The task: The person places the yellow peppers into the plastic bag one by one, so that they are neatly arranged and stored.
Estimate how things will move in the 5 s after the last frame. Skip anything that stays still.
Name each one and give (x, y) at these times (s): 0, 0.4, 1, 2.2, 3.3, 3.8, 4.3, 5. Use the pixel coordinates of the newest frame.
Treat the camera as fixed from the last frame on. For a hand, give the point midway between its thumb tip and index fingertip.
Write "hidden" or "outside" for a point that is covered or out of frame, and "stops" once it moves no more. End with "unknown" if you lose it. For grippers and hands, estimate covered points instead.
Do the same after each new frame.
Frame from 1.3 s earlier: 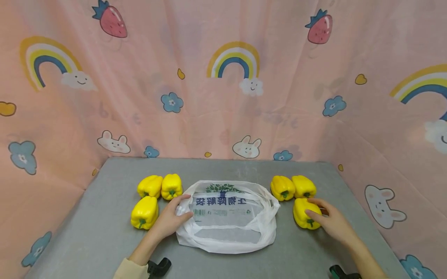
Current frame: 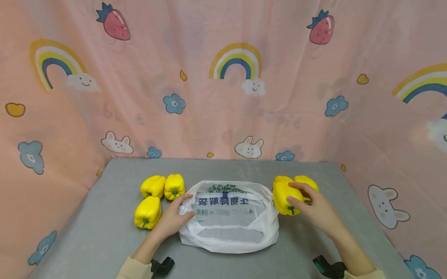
yellow bell pepper: (288, 198) (272, 193) (251, 188) (221, 191) (206, 197) stops
right hand: (294, 189) (278, 185) (257, 181) (227, 183) (211, 188) (211, 189) (218, 191) (238, 186)

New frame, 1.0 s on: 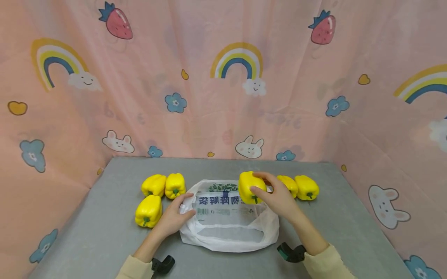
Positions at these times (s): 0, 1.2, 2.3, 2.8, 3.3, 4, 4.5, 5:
yellow bell pepper: (252, 188) (222, 190) (207, 196) stops
right hand: (258, 181) (227, 182) (211, 187) (211, 188) (219, 190) (238, 185) (255, 180) (275, 175)

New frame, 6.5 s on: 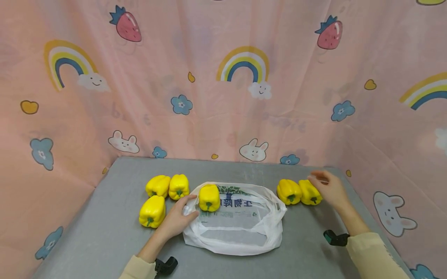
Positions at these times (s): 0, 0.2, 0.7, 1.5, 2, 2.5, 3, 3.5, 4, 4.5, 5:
yellow bell pepper: (310, 192) (310, 192) (311, 192) (312, 193) (316, 192) (318, 189) (311, 185) (297, 182) (284, 179) (271, 178) (259, 181)
right hand: (315, 174) (315, 177) (312, 183) (313, 186) (318, 183) (322, 180) (316, 176) (300, 174) (288, 172) (274, 172) (262, 175)

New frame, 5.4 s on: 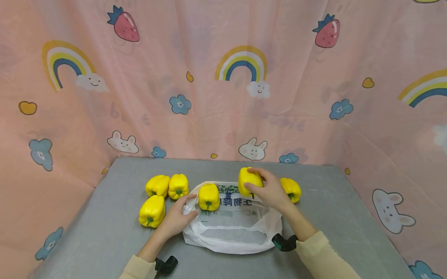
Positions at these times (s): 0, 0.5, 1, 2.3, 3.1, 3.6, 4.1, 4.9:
yellow bell pepper: (251, 182) (243, 185) (236, 192) (230, 196) stops
right hand: (253, 177) (245, 181) (236, 185) (234, 187) (252, 179) (270, 172) (283, 168) (295, 171)

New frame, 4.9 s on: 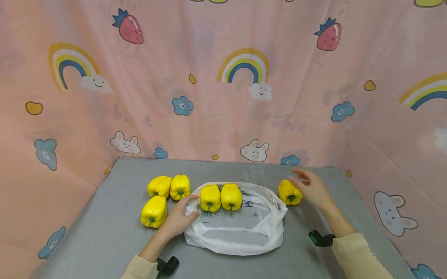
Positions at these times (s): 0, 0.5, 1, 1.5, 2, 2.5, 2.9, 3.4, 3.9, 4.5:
yellow bell pepper: (290, 192) (290, 192) (290, 192) (290, 193) (292, 190) (289, 184) (285, 182) (276, 183) (263, 187) (256, 194)
right hand: (296, 173) (297, 179) (295, 184) (296, 185) (298, 181) (296, 176) (291, 174) (282, 175) (269, 180) (260, 186)

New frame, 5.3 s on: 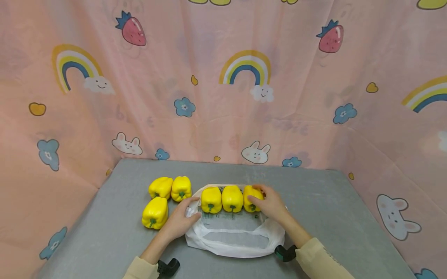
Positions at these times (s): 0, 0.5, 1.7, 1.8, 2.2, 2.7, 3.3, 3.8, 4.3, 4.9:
right hand: (257, 191) (259, 192) (278, 195) (278, 197) (278, 202) (276, 206) unknown

